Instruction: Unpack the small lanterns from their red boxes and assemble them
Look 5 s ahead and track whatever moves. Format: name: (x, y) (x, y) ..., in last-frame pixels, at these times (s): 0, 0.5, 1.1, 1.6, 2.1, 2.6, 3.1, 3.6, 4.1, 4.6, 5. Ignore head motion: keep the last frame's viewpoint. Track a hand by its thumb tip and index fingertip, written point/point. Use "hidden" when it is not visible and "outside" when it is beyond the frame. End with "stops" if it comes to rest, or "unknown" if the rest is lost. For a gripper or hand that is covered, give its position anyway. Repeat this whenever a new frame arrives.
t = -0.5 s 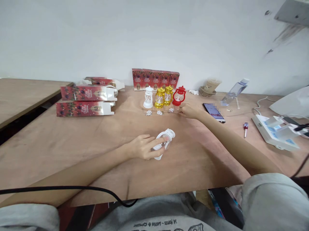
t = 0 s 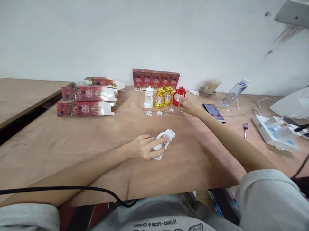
right hand: (179, 107)/(179, 108) (186, 112)/(185, 113) (185, 112)/(184, 112) unknown

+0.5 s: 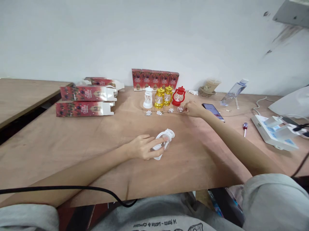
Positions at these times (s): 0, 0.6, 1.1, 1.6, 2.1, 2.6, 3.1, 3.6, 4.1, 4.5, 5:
white round lantern: (163, 142) (163, 142) (163, 143) (163, 143) (163, 143) (163, 143) (163, 143) (163, 143) (163, 143) (163, 143) (157, 139)
left hand: (160, 149)/(161, 149) (160, 149)/(161, 149) (160, 149)/(162, 148) (159, 149)/(161, 149) (159, 149)/(161, 149) (159, 149)/(161, 149) (159, 148)/(161, 149) (159, 149)/(161, 149) (159, 150)/(161, 148) (159, 149)/(161, 149) (158, 139)/(159, 138)

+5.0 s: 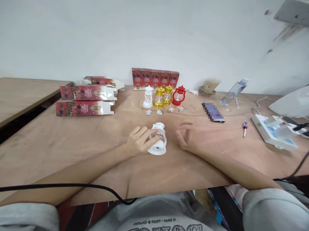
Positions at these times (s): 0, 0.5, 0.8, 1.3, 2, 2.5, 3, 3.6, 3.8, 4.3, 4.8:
white round lantern: (157, 139) (148, 135) (148, 133) (156, 141) (148, 134) (149, 132) (149, 132) (149, 131) (150, 132) (158, 139) (163, 136)
left hand: (158, 139)/(159, 137) (156, 135)/(156, 133) (154, 132)/(155, 131) (161, 144)/(163, 148) (156, 133)/(155, 131) (156, 132)/(155, 129) (154, 131)/(155, 129) (154, 130)/(156, 129) (156, 132)/(154, 129) (158, 142)/(162, 128) (158, 142)/(164, 136)
right hand: (178, 131)/(177, 126) (160, 141)/(163, 141) (172, 127)/(172, 128) (193, 109)/(193, 110) (162, 138)/(163, 138) (158, 140)/(158, 142) (158, 139)/(160, 138) (159, 139)/(162, 133) (159, 139)/(161, 138) (158, 150)/(157, 128) (158, 148)/(166, 127)

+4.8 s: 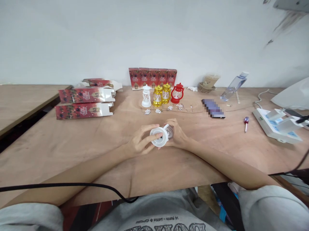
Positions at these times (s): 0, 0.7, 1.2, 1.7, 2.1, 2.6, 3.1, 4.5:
white round lantern: (161, 135) (162, 133) (162, 133) (161, 133) (158, 133) (150, 126) stops
left hand: (156, 142)/(162, 135) (157, 142)/(159, 132) (157, 141)/(158, 132) (158, 141)/(156, 132) (159, 142)/(159, 132) (154, 136)/(158, 132) (153, 133)/(156, 130) (156, 135)/(160, 131)
right hand: (157, 147)/(164, 125) (160, 137)/(166, 125) (161, 135)/(166, 125) (161, 135)/(164, 124) (162, 141)/(161, 132) (172, 128)/(168, 132) (195, 109)/(190, 108) (159, 132)/(160, 133)

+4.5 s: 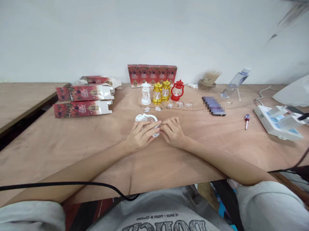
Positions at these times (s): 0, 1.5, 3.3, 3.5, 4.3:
white round lantern: (149, 124) (151, 124) (157, 125) (158, 125) (192, 88)
left hand: (156, 133)/(160, 129) (156, 131)/(159, 125) (157, 143)/(163, 149) (157, 144)/(164, 152) (160, 146)/(166, 146)
right hand: (159, 130)/(160, 131) (163, 125)/(161, 124) unknown

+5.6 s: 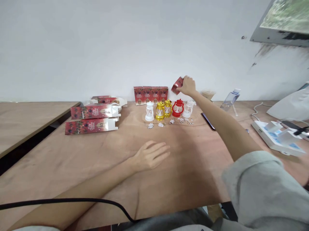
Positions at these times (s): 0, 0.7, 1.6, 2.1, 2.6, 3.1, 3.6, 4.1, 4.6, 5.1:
red lantern box: (178, 85) (168, 138) (162, 133) (166, 136) (135, 107) (150, 104) (159, 109) (159, 108) (159, 111) (160, 114)
red round lantern: hidden hidden hidden hidden (179, 119) (180, 131) (180, 133) stops
left hand: (162, 155)/(168, 153) (157, 136)/(153, 131) (148, 127)/(149, 129) (153, 137)/(146, 128) (125, 103)/(112, 100) (158, 121)/(150, 80) (166, 122)/(158, 100) (165, 121)/(155, 102) (163, 119)/(160, 100) (162, 119)/(160, 101)
right hand: (177, 90)/(184, 80) (182, 132)/(175, 125) (184, 136)/(175, 137) (177, 138)/(176, 141) (193, 116)/(193, 119) (185, 119)/(184, 121) (161, 117)/(171, 118) (161, 116)/(174, 118) (167, 115)/(164, 119) (166, 123)/(163, 127)

